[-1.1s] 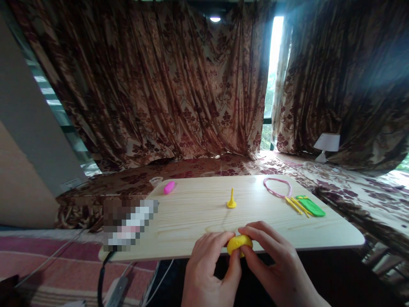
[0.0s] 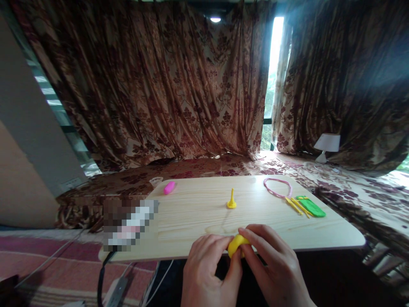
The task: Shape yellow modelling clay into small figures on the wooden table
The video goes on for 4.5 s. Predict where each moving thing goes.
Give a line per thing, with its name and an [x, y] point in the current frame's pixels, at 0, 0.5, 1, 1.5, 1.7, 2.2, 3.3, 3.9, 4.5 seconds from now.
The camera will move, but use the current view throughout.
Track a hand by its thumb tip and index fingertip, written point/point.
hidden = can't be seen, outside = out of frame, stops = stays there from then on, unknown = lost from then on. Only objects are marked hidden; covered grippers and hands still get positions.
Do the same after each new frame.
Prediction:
left hand: [234, 252]/[239, 244] [237, 252]/[238, 247] [231, 251]/[235, 236] [237, 254]/[239, 247] [238, 253]/[239, 238] [235, 250]/[239, 243] [234, 249]/[235, 245] [232, 247]/[229, 236] [232, 249]/[234, 245]
right hand: [248, 247]/[238, 232] [248, 249]/[235, 235] [247, 250]/[236, 233] [243, 255]/[233, 238] [243, 254]/[230, 240] [244, 250]/[234, 239] [243, 246]/[235, 235] [243, 247]/[235, 232] [244, 243]/[235, 235]

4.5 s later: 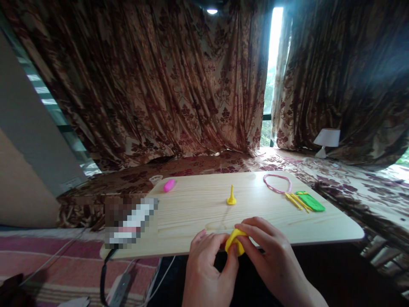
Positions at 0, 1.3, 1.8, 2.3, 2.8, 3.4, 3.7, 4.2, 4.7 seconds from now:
yellow clay disc: [235, 241] [237, 246] [236, 249] [233, 245] [234, 250] [237, 248] [238, 252] [235, 247] [236, 250]
left hand: [232, 245]/[234, 241] [234, 249]/[235, 249] [236, 250]/[239, 240] [232, 246]/[234, 236] [234, 247]/[236, 240] [234, 247]/[234, 237] [236, 248]/[238, 246] [232, 247]/[234, 238] [233, 247]/[235, 242]
right hand: [244, 239]/[234, 231] [244, 242]/[235, 235] [242, 245]/[231, 238] [242, 243]/[234, 236] [240, 247]/[232, 231] [245, 245]/[235, 236] [245, 243]/[236, 238] [244, 244]/[236, 239] [243, 245]/[235, 234]

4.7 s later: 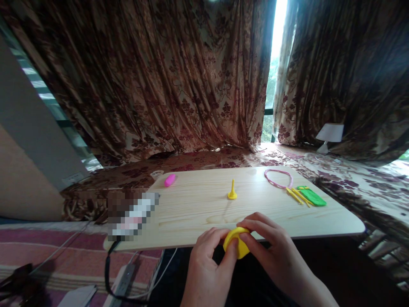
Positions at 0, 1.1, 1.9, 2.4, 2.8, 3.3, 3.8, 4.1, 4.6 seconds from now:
yellow clay disc: [237, 242] [236, 238] [240, 234] [238, 234] [241, 237] [241, 241] [240, 244] [236, 241] [230, 240]
left hand: [233, 239]/[235, 234] [233, 238]/[235, 229] [234, 237]/[232, 228] [231, 236]/[231, 226] [235, 241]/[235, 227] [238, 244]/[240, 230] [239, 244]/[244, 235] [238, 239]/[237, 229] [234, 238]/[235, 230]

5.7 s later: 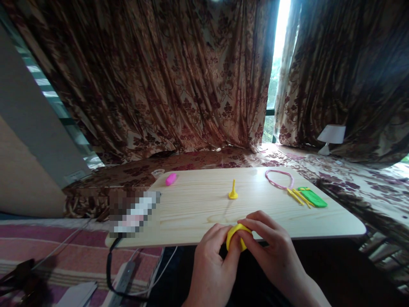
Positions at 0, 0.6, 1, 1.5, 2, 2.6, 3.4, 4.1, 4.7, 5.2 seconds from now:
yellow clay disc: [238, 236] [241, 247] [243, 252] [238, 247] [238, 249] [237, 244] [241, 241] [243, 235] [231, 231] [226, 225]
left hand: [238, 237]/[244, 232] [242, 239]/[251, 240] [246, 242]/[249, 254] [241, 240]/[246, 233] [241, 243]/[246, 240] [238, 239]/[241, 233] [240, 239]/[243, 227] [241, 241]/[246, 223] [227, 228]/[232, 219] [219, 222]/[227, 215]
right hand: [243, 234]/[237, 228] [244, 240]/[236, 233] [246, 244]/[236, 235] [244, 242]/[234, 226] [244, 241]/[234, 232] [245, 237]/[236, 231] [245, 237]/[238, 230] [247, 236]/[238, 230] [245, 253]/[227, 229] [238, 249]/[223, 227]

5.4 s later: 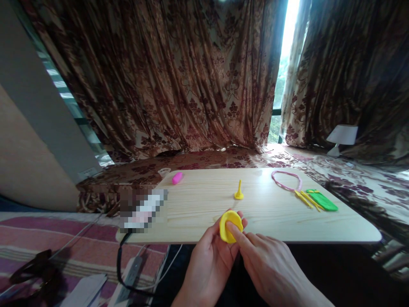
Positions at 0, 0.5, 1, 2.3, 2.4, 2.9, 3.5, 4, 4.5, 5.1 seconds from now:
yellow clay disc: [231, 227] [229, 229] [227, 231] [243, 242] [246, 244] [248, 248] [249, 247] [250, 246] [249, 246] [255, 252]
left hand: [224, 222]/[232, 211] [218, 219]/[231, 212] [225, 226]/[228, 211] [243, 238]/[245, 227] [243, 238]/[245, 226] [247, 237]/[252, 229] [244, 239]/[250, 229] [245, 240]/[248, 231] [243, 237]/[247, 230] [247, 241]/[251, 233]
right hand: [246, 253]/[229, 229] [248, 259]/[229, 237] [247, 261]/[230, 239] [248, 234]/[241, 230] [249, 234]/[240, 231] [251, 236]/[238, 230] [254, 235]/[243, 226] [252, 236]/[243, 227] [254, 239]/[244, 224] [255, 237]/[244, 235]

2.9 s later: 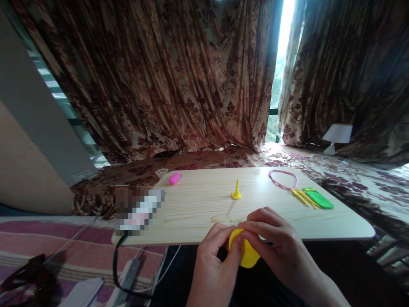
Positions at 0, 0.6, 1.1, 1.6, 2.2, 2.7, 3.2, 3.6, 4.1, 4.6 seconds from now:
left hand: [243, 237]/[248, 229] [241, 239]/[246, 229] [241, 239]/[244, 230] [240, 237]/[244, 230] [243, 240]/[247, 233] [244, 239]/[248, 235] [242, 239]/[245, 234] [242, 240]/[249, 237] stops
right hand: [247, 235]/[235, 230] [250, 234]/[239, 226] [249, 236]/[239, 226] [250, 238]/[241, 224] [251, 237]/[240, 234] [252, 238]/[242, 234] [251, 237]/[243, 230] [249, 239]/[239, 234] [250, 242]/[239, 245] [249, 243]/[240, 241]

